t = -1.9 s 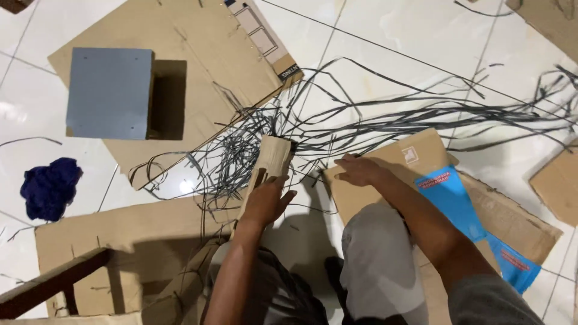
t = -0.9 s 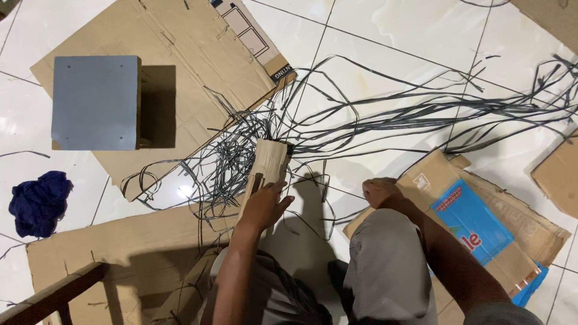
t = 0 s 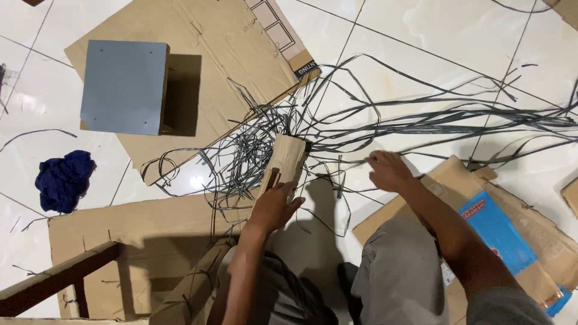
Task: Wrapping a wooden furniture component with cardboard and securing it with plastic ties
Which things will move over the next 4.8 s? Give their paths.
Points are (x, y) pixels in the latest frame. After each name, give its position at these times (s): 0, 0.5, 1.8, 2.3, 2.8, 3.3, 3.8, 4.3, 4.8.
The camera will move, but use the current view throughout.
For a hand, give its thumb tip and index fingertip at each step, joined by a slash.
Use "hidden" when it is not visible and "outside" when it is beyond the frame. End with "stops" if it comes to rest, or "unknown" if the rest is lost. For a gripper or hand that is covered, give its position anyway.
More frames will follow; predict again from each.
bundle of dark plastic ties: (443, 119) (443, 119) (393, 128) (385, 136) (377, 137) (385, 296) hidden hidden hidden
left hand: (300, 201)/(296, 186) (303, 198)/(300, 184) (308, 197)/(305, 181) (310, 192)/(308, 176) (320, 190)/(318, 169) (416, 252)/(405, 207) unknown
right hand: (370, 177)/(368, 160) (375, 177)/(374, 173) (365, 121)/(369, 121) (362, 120)/(353, 127) (350, 139)/(353, 131) (353, 316)/(336, 266) unknown

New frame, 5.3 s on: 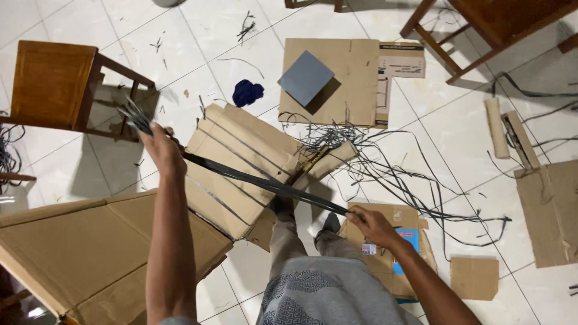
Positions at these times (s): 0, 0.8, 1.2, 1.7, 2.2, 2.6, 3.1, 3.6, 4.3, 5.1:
bundle of dark plastic ties: (253, 179) (211, 152) (210, 162) (217, 179) (214, 178) (221, 173) (211, 173) (201, 170) (213, 171) (197, 166)
single dark plastic tie: hidden hidden hidden hidden hidden hidden hidden hidden (210, 145) (263, 181)
left hand: (148, 124)/(155, 124) (220, 179)/(233, 193) (220, 173)/(230, 177) (185, 164)/(190, 163) (210, 167)/(210, 169) (239, 184)/(238, 180) (241, 188)/(241, 183) (251, 195)/(244, 186) (242, 188)/(233, 197) (229, 177)/(236, 176)
right hand: (350, 219)/(351, 219) (255, 191)/(261, 190) (247, 197)/(255, 203) (282, 180)/(280, 193) (302, 204)/(303, 205) (303, 208)/(304, 201) (265, 207)/(260, 200) (252, 195)/(256, 198) (244, 154)/(240, 163) (282, 190)/(280, 189)

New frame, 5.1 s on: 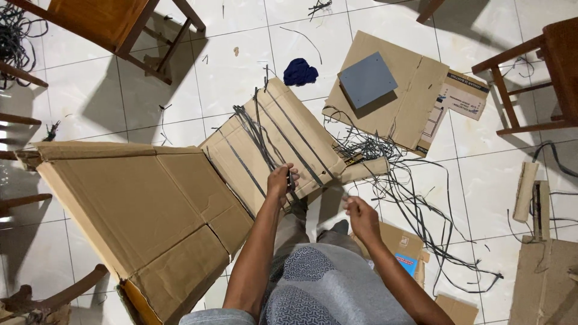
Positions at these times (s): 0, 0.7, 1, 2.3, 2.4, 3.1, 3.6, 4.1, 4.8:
single dark plastic tie: (330, 185) (312, 208) (327, 222) (257, 295) (231, 304) (70, 260) outside (84, 155) (141, 201)
left hand: (287, 166)/(292, 166) (289, 174)/(301, 170) (287, 183)/(298, 180) outside outside outside/(68, 315) (0, 212)/(14, 197) (92, 214)/(109, 215) (174, 281)/(181, 278)
right hand: (349, 202)/(344, 199) (329, 223)/(330, 230) (354, 244)/(354, 242) (285, 259)/(285, 262) (273, 255)/(272, 261) (156, 263)/(151, 264) (72, 163)/(70, 166) (142, 180)/(141, 185) (201, 259)/(194, 260)

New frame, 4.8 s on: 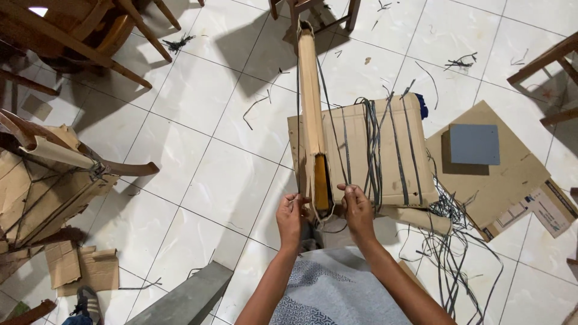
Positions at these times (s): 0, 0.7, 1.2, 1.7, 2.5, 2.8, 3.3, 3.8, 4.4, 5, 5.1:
single dark plastic tie: (327, 113) (326, 133) (327, 134) (328, 137) (333, 139) (339, 148) (339, 159) (341, 163) (335, 157) (333, 151) (332, 154)
left hand: (299, 195)/(303, 197) (318, 221)/(318, 217) (323, 230)/(323, 230) (332, 222)/(333, 223) (339, 221)/(343, 218) (348, 222)/(350, 225) (352, 222)/(353, 221) (351, 221)/(347, 217) (344, 224)/(338, 219) (340, 244)/(339, 242) (340, 255)/(341, 253)
right hand: (347, 187)/(336, 185) (331, 212)/(334, 196) (327, 206)/(330, 200) (334, 211)/(333, 206) (341, 214)/(338, 205) (360, 226)/(353, 218) (361, 241)/(356, 236) (365, 231)/(358, 224) (347, 224)/(347, 224) (343, 224)/(341, 226) (341, 224)/(339, 226)

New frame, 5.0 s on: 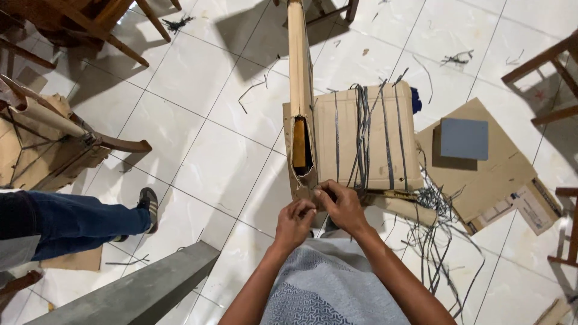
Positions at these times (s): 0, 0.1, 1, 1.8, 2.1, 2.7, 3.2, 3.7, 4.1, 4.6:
left hand: (316, 214)/(316, 212) (315, 224)/(316, 223) (289, 192)/(304, 192) (308, 209)/(306, 211) (285, 201)/(285, 211) (263, 171)/(272, 178) (266, 167)/(270, 177) (262, 171)/(261, 183) (268, 177)/(274, 187) (305, 184)/(294, 181)
right hand: (318, 192)/(317, 194) (316, 191)/(315, 194) (315, 197)/(315, 202) (314, 198)/(316, 206) (314, 202)/(312, 205) (332, 191)/(329, 197) (343, 162)/(339, 173) (334, 139)/(338, 153) (328, 133)/(335, 148) (330, 137)/(335, 153)

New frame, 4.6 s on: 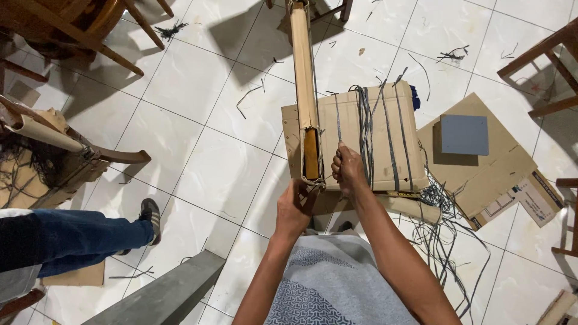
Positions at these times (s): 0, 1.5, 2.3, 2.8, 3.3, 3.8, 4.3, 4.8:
left hand: (319, 192)/(307, 190) (315, 198)/(314, 200) (324, 207)/(324, 204) (320, 212)/(320, 208) (297, 189)/(309, 192) (314, 188)/(312, 190) stops
right hand: (341, 142)/(347, 158) (326, 190)/(325, 189) (319, 197)/(323, 195) (320, 198)/(318, 195) (320, 196)/(320, 195) (323, 191)/(325, 193) (325, 194)/(324, 191) (323, 200)/(325, 199)

